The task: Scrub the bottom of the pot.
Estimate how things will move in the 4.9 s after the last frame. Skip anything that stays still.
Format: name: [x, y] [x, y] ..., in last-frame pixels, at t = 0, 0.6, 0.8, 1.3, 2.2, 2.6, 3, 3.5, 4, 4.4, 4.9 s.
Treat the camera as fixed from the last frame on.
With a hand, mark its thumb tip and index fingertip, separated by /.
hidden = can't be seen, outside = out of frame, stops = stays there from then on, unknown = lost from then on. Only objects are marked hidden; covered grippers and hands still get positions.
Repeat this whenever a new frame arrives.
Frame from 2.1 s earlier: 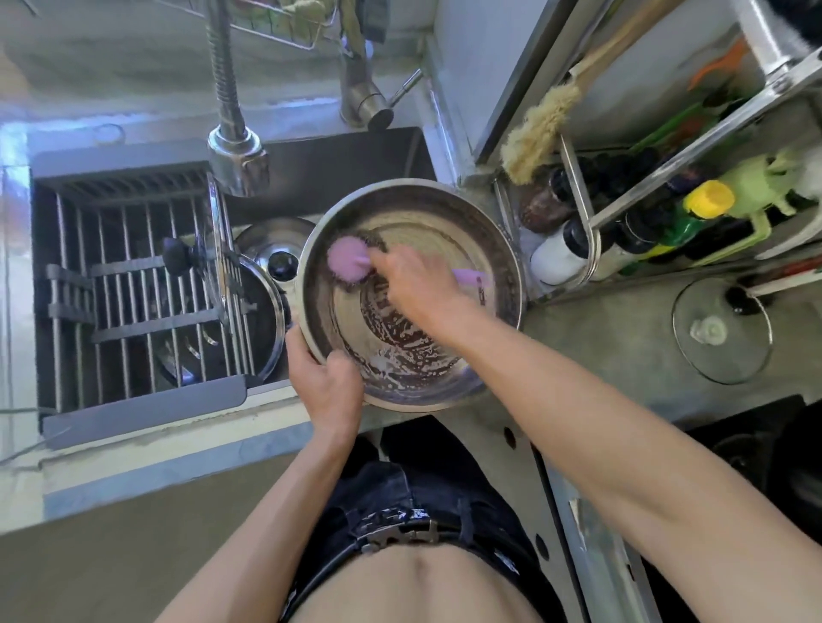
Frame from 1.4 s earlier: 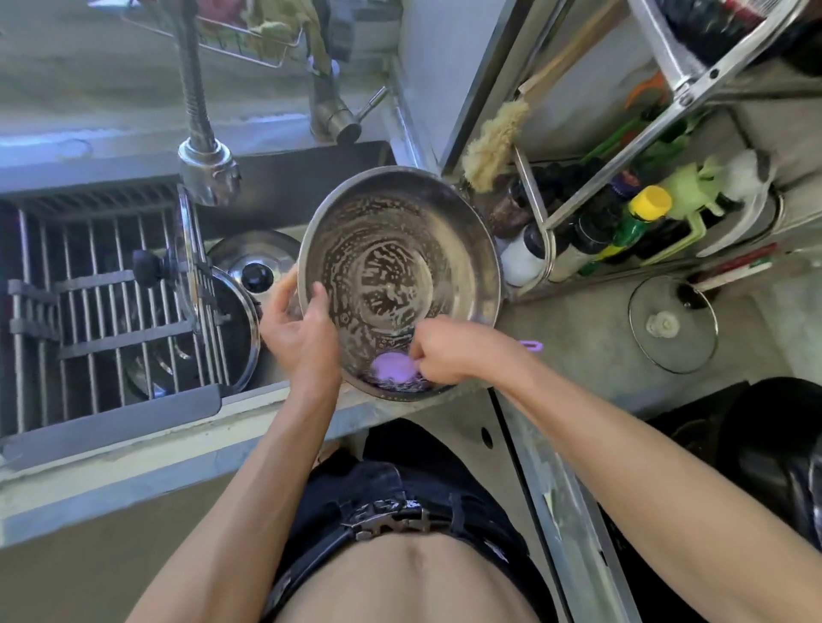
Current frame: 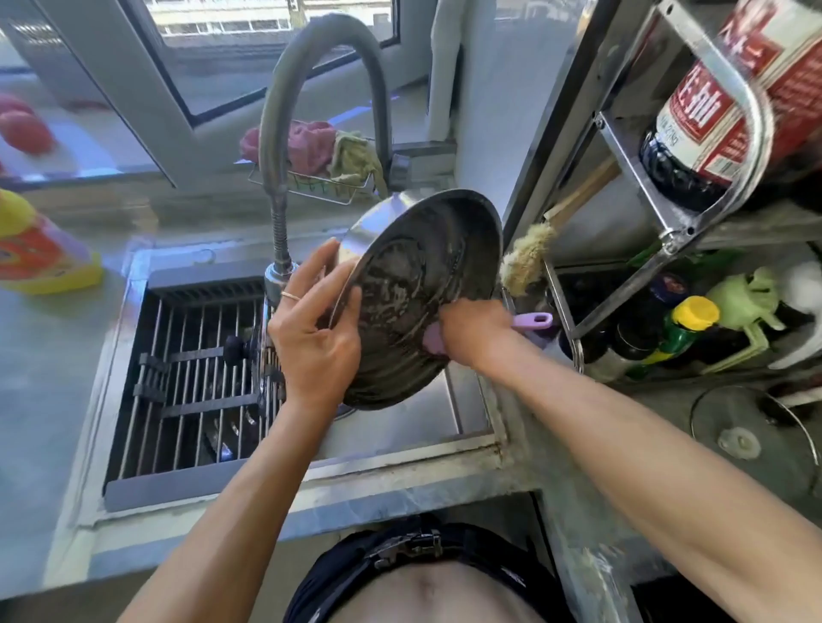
stainless steel pot lid with black knob: [408, 295] [392, 271] [384, 265] [378, 264] [397, 255] [390, 265] [383, 286] [407, 296] [373, 301] [345, 300] [356, 252]
purple-handled steel wool scrubber: [447, 335] [431, 327] [450, 285] [457, 309] [431, 322] [446, 298] [437, 310] [412, 362] [446, 351] [434, 339] [401, 353]
left hand: [351, 289]/[343, 257] [321, 260]/[305, 226] [301, 261]/[290, 238] [309, 255]/[279, 213] [328, 328]/[315, 276] [315, 347]/[296, 282] [299, 363]/[282, 293] [325, 362]/[306, 300] [279, 365]/[281, 312] [260, 337]/[246, 296] [328, 360]/[316, 338]
right hand: [445, 327]/[448, 321] [448, 331]/[429, 327] [456, 310]/[451, 276] [441, 328]/[440, 311] [445, 337]/[438, 313] [463, 306]/[454, 282] [455, 311]/[447, 294] [430, 378]/[418, 365] [455, 369]/[482, 347] [424, 364]/[421, 362] [381, 368]/[385, 378]

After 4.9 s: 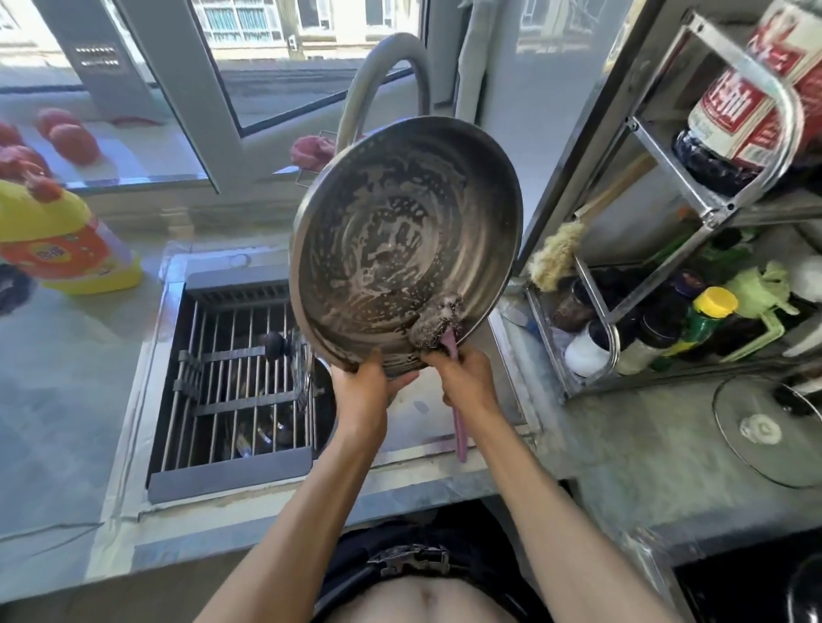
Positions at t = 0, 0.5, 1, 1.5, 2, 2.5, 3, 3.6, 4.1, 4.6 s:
stainless steel pot lid with black knob: [406, 244] [419, 251] [463, 265] [421, 254] [423, 248] [408, 248] [434, 255] [400, 212] [439, 234] [468, 256]
purple-handled steel wool scrubber: [447, 339] [463, 292] [455, 326] [417, 339] [459, 299] [464, 317] [503, 316] [470, 320] [481, 270] [419, 331]
left hand: [379, 345]/[366, 326] [353, 325]/[350, 294] [376, 314]/[369, 268] [346, 330]/[334, 281] [356, 328]/[343, 280] [347, 314]/[330, 282] [356, 305]/[343, 285] [372, 331]/[359, 308] [371, 325]/[368, 297] [373, 338]/[372, 309]
right hand: [427, 354]/[432, 363] [481, 302]/[475, 274] [461, 333]/[456, 324] [430, 344]/[429, 335] [476, 297]/[470, 290] [464, 340]/[468, 306] [473, 339]/[481, 330] [453, 345]/[457, 347] [503, 288]/[493, 260] [440, 345]/[432, 338]

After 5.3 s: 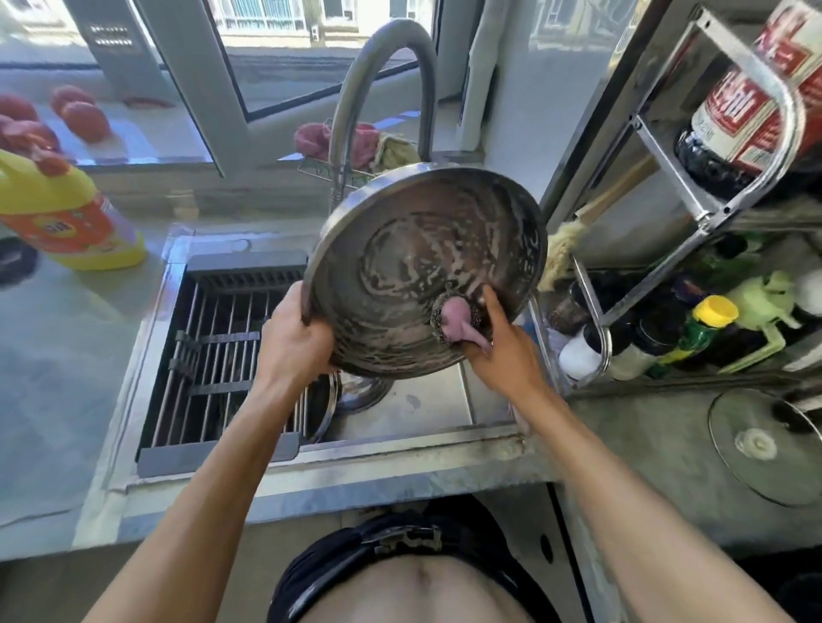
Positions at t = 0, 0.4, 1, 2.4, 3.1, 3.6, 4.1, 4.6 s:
stainless steel pot lid with black knob: [424, 270] [413, 223] [416, 231] [417, 295] [441, 308] [445, 293] [460, 316] [466, 332]
purple-handled steel wool scrubber: [462, 328] [441, 313] [452, 281] [448, 345] [392, 269] [426, 357] [474, 271] [470, 303]
left hand: [324, 310]/[337, 298] [375, 311]/[356, 295] [344, 319]/[330, 283] [349, 352]/[352, 321] [355, 357]/[380, 341] [376, 371]/[385, 353] [387, 380]/[403, 342] [393, 393]/[405, 354]
right hand: [470, 343]/[487, 287] [421, 337]/[428, 294] [467, 299]/[459, 285] [458, 344]/[453, 337] [421, 275]/[397, 266] [442, 353]/[416, 355] [493, 292]/[474, 272] [484, 321]/[474, 301]

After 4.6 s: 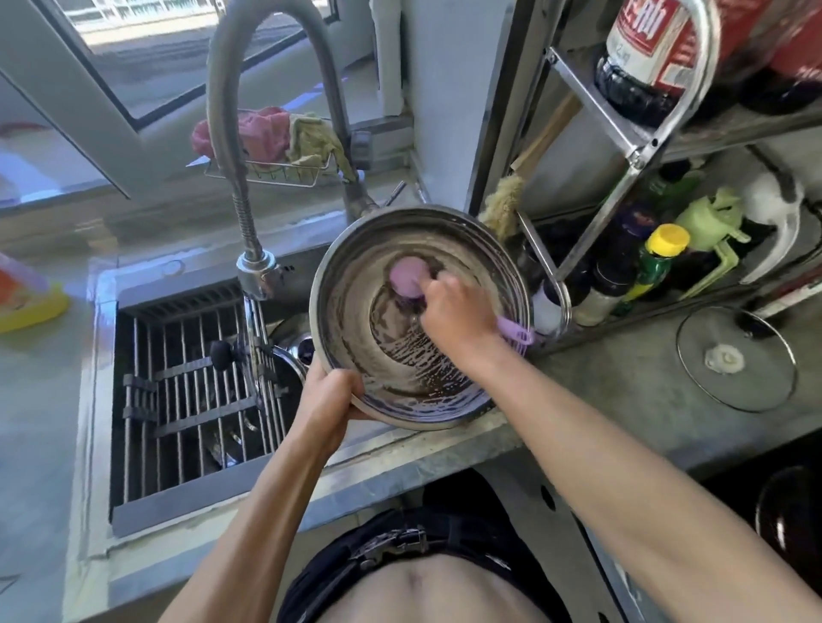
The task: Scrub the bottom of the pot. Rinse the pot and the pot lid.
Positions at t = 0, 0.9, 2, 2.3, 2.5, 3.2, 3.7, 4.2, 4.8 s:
stainless steel pot lid with black knob: [421, 316] [357, 329] [326, 315] [310, 305] [316, 300] [303, 303] [318, 288] [350, 291] [369, 306]
purple-handled steel wool scrubber: [421, 284] [461, 277] hidden hidden hidden hidden [462, 273] stops
left hand: [359, 396]/[364, 352] [327, 394]/[331, 366] [283, 367]/[282, 348] [268, 361]/[269, 337] [277, 359]/[277, 336] [271, 375]/[262, 338] [291, 363]/[277, 337] [299, 365]/[296, 337] [347, 360]/[348, 364]
right hand: [439, 300]/[425, 280] [469, 309]/[467, 305] [369, 187]/[378, 209] [388, 201]/[381, 212] [388, 208]/[381, 216] [381, 210]/[375, 220] [395, 320]/[388, 307] [431, 286]/[426, 288] [426, 277]/[427, 285]

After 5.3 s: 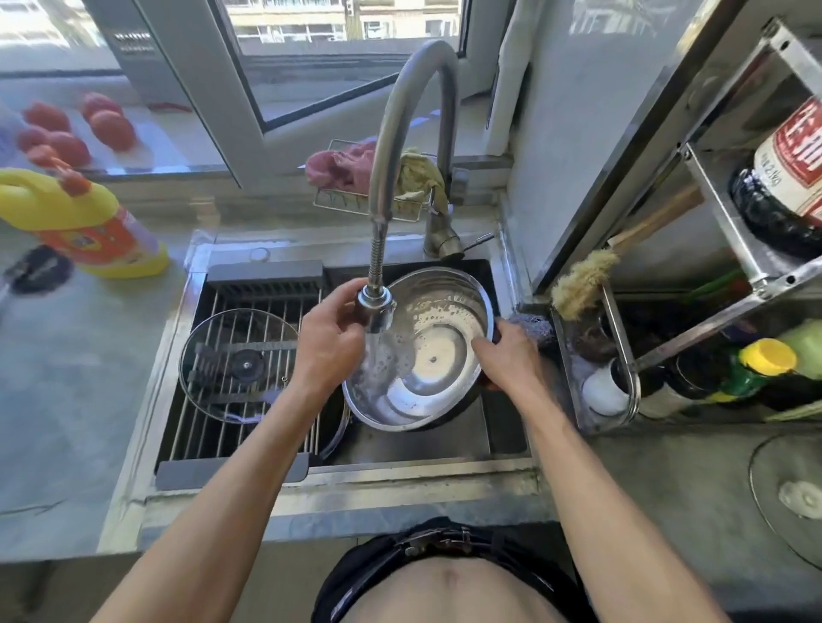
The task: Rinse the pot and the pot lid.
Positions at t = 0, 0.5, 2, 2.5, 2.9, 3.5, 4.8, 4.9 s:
stainless steel pot lid with black knob: [419, 348] [421, 361] [384, 361] [394, 334] [388, 321] [392, 318] [399, 340] [399, 346]
gooseneck faucet spout: [390, 144] [410, 155] stops
left hand: [351, 328]/[372, 284] [346, 390]/[338, 362] [338, 409]/[329, 367] [362, 399]/[337, 349] [361, 380]/[334, 342] [356, 389]/[347, 363] [339, 375]/[350, 369] [339, 397]/[348, 378]
right hand: [474, 336]/[475, 335] [491, 372]/[482, 369] [462, 392]/[464, 387] [413, 447]/[381, 405] [429, 420]/[401, 382] [458, 397]/[451, 401] [484, 393]/[467, 393] [487, 396]/[466, 367]

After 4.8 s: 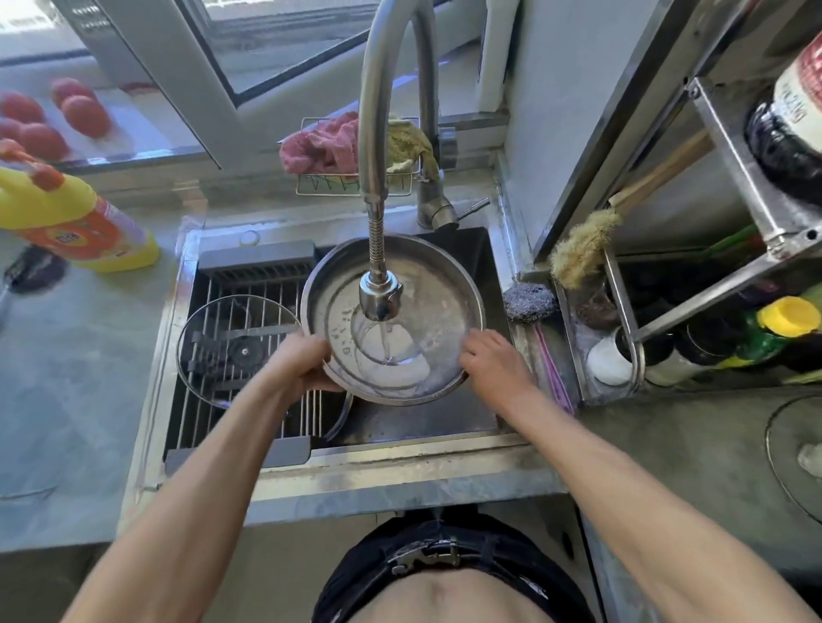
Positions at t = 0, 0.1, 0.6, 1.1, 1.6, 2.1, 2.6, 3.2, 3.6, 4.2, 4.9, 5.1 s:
stainless steel pot lid with black knob: [392, 319] [394, 325] [413, 329] [419, 336] [415, 357] [397, 357] [402, 341] [410, 344] [423, 345] [434, 360] [420, 357] [415, 358]
left hand: [332, 359]/[344, 351] [334, 380]/[344, 360] [360, 379]/[361, 366] [423, 387]/[426, 392] [379, 368]/[383, 369] [341, 369]/[370, 362] [345, 348]/[361, 357] [352, 335]/[369, 342] [359, 341]/[361, 331] [392, 337]/[395, 323] [363, 350]/[370, 342] [361, 366]/[374, 348]
right hand: [483, 367]/[466, 368] [487, 371]/[465, 342] [473, 359]/[468, 346] [450, 326]/[476, 325] [454, 329]/[466, 323] [423, 322]/[450, 331] [436, 334]/[447, 314] [449, 344]/[459, 333] [459, 347]/[467, 332] [462, 355]/[470, 346] [459, 355]/[455, 335] [455, 351]/[457, 334]

